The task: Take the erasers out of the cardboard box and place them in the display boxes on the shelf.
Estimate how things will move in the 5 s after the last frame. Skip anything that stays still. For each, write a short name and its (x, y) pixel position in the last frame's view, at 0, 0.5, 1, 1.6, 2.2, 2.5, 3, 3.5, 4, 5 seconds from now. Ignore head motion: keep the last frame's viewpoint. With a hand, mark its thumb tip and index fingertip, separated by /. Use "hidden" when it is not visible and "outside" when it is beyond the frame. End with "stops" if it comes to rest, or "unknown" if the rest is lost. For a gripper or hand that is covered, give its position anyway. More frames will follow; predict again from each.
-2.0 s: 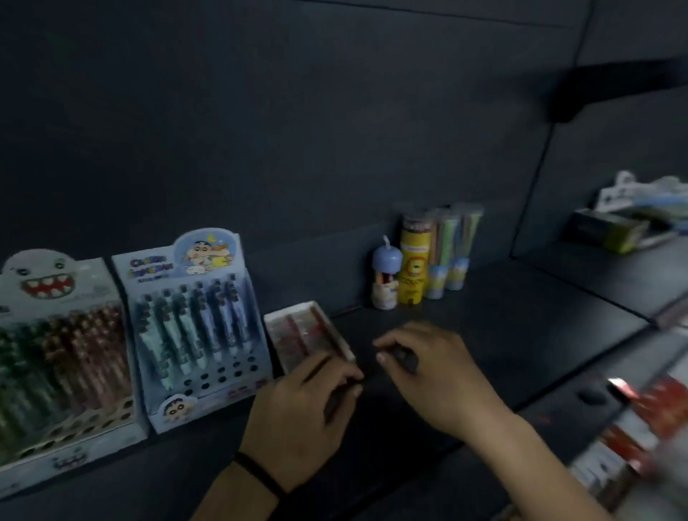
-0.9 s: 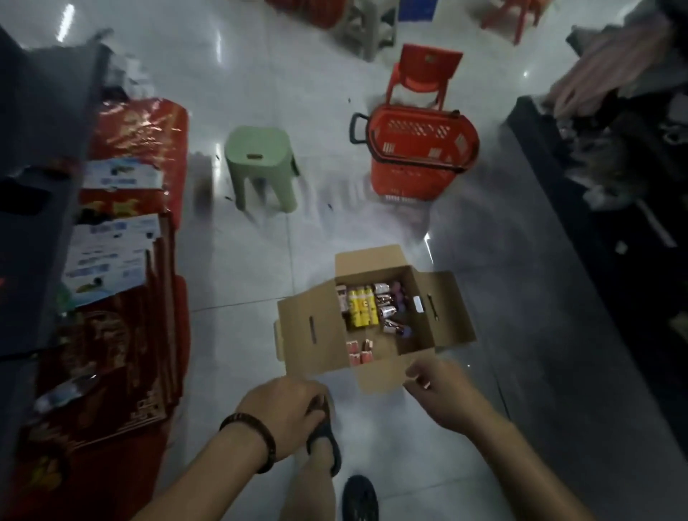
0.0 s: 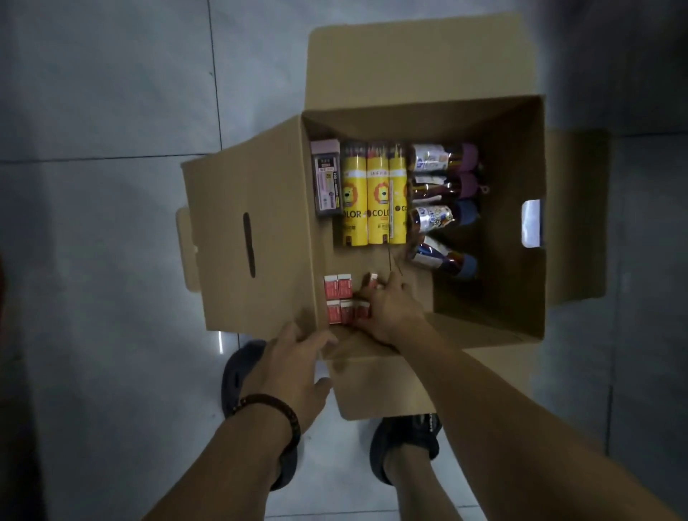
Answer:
red and white eraser: (373, 280) (374, 278) (277, 351) hidden hidden hidden hidden hidden hidden hidden
left hand: (334, 373)/(337, 336) (334, 360)/(339, 326) (244, 269)/(291, 288) unknown
right hand: (345, 320)/(354, 287) (344, 319)/(365, 287) (261, 403)/(277, 331) unknown

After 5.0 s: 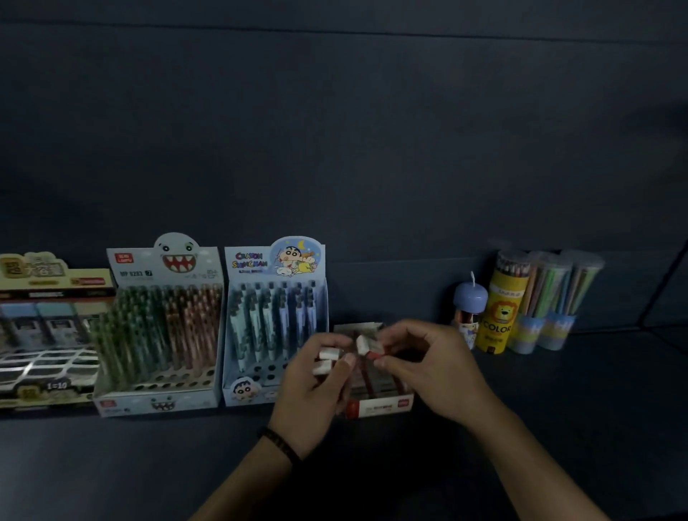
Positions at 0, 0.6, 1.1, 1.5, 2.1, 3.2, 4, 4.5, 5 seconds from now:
red and white eraser: (330, 353) (324, 348) (342, 355) (339, 344) (360, 344) hidden hidden hidden hidden
red and white eraser: (321, 367) (309, 365) (306, 366) (301, 361) (304, 354) (330, 341) (391, 341) hidden hidden
left hand: (347, 353)/(348, 348) (332, 349)/(333, 350) (332, 347)/(333, 350) (332, 345)/(334, 345) (313, 364)/(317, 330) (313, 342)/(317, 334) (365, 382)/(361, 379) (368, 405)/(369, 399) (366, 406)/(369, 399)
right hand: (379, 361)/(379, 346) (383, 356)/(378, 356) (378, 340)/(367, 337) (352, 353)/(342, 345) (370, 352)/(369, 350) (373, 351)/(367, 334) (393, 350)/(391, 343) (391, 364)/(380, 360) (391, 364)/(376, 361)

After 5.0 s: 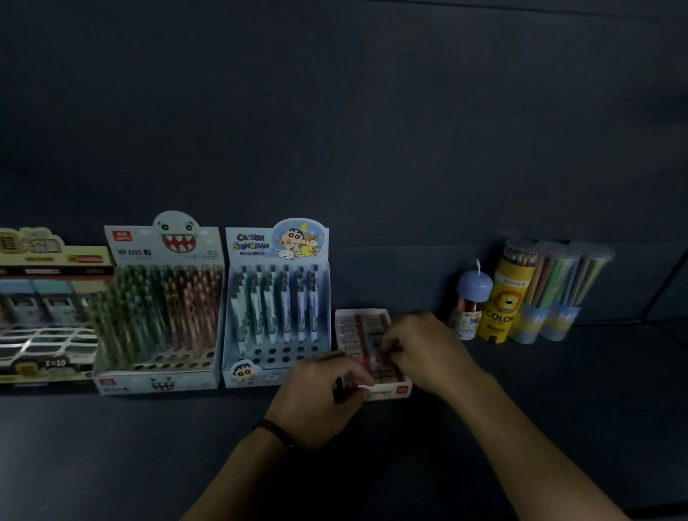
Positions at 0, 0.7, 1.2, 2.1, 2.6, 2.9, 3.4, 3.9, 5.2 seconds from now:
red and white eraser: hidden hidden hidden outside outside outside hidden hidden (458, 491)
left hand: (367, 391)/(370, 385) outside unknown
right hand: (393, 350)/(378, 347) outside/(556, 509) unknown

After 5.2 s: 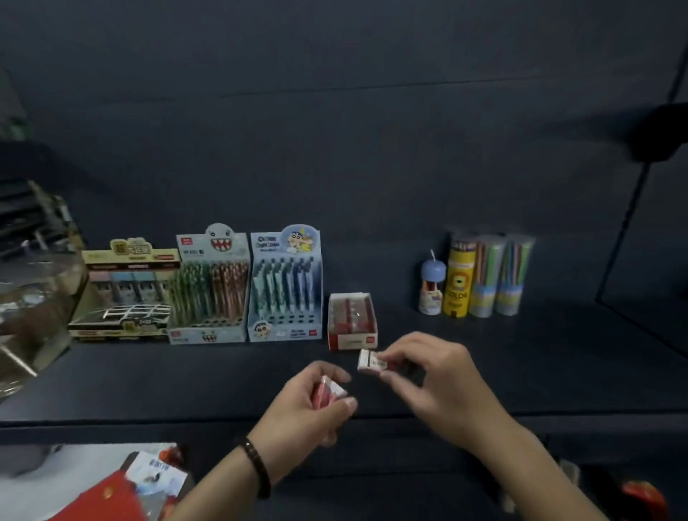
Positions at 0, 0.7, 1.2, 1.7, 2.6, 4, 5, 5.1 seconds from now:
red and white eraser: (372, 362) (341, 330) hidden hidden hidden hidden hidden hidden
red and white eraser: (333, 391) (306, 327) (315, 314) (344, 291) (360, 325) hidden hidden hidden
red and white eraser: (321, 394) (298, 337) (304, 315) (327, 299) (315, 316) (333, 330) hidden hidden
left hand: (354, 402)/(349, 388) (316, 335)/(315, 324) (316, 319)/(320, 310) (342, 299)/(341, 295) (315, 317)/(321, 299) (333, 340)/(333, 326) outside outside
right hand: (383, 376)/(381, 362) (341, 323)/(341, 322) (341, 304)/(336, 299) (352, 303)/(352, 299) (362, 326)/(359, 324) (343, 327)/(338, 329) outside outside

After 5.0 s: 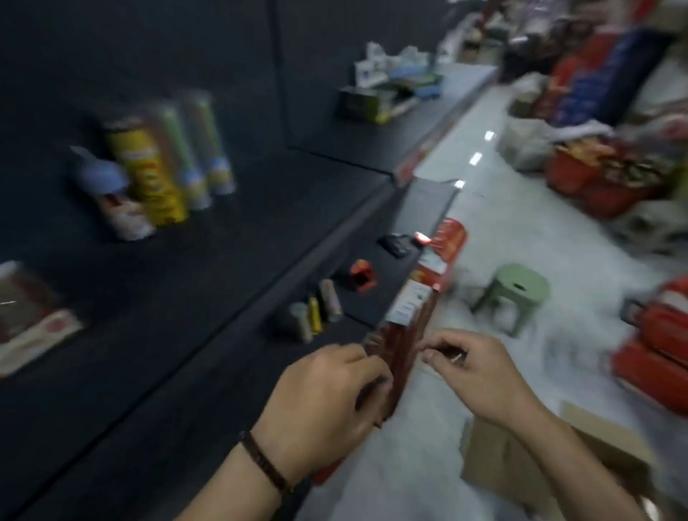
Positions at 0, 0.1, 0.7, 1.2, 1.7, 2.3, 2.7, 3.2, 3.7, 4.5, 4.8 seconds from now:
red and white eraser: hidden hidden (549, 497) (549, 497) (545, 497) (621, 424) (647, 345) (557, 362) (125, 465) (26, 321) hidden
red and white eraser: hidden hidden hidden hidden hidden hidden (631, 344) (528, 374) outside outside outside
red and white eraser: hidden hidden hidden hidden hidden hidden (625, 346) (498, 403) outside outside outside
left hand: (387, 378)/(384, 378) (465, 400)/(459, 394) (607, 468)/(603, 467) (566, 498)/(558, 493) (553, 496)/(550, 490) (617, 417)/(619, 423) (642, 345)/(641, 343) (528, 366)/(535, 355) outside outside outside
right hand: (424, 354)/(417, 353) (501, 376)/(494, 376) (660, 494)/(656, 495) (566, 497)/(562, 489) (547, 504)/(547, 496) (614, 428)/(621, 422) (656, 350)/(654, 337) (560, 375)/(569, 359) (172, 467)/(154, 460) (30, 313)/(18, 316) (36, 310)/(22, 323)

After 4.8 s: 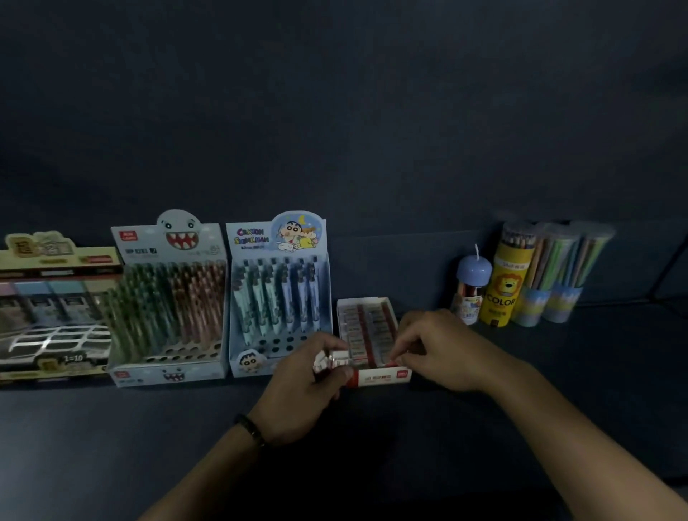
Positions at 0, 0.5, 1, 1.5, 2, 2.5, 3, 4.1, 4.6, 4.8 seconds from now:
red and white eraser: (340, 358) (337, 321) (358, 308) hidden hidden hidden hidden hidden hidden hidden
red and white eraser: (321, 362) (310, 324) (319, 318) (336, 316) (346, 313) (357, 313) (378, 307) hidden hidden hidden
left hand: (346, 366)/(347, 351) (346, 322)/(342, 313) (341, 309)/(345, 299) (341, 330)/(331, 296) (347, 322)/(347, 304) (350, 323)/(348, 296) (385, 373)/(389, 366) outside unknown
right hand: (400, 357)/(389, 360) (385, 334)/(383, 311) (365, 319)/(365, 308) (361, 308)/(351, 303) (373, 290)/(359, 288) (367, 324)/(362, 310) (384, 306)/(381, 305) outside unknown

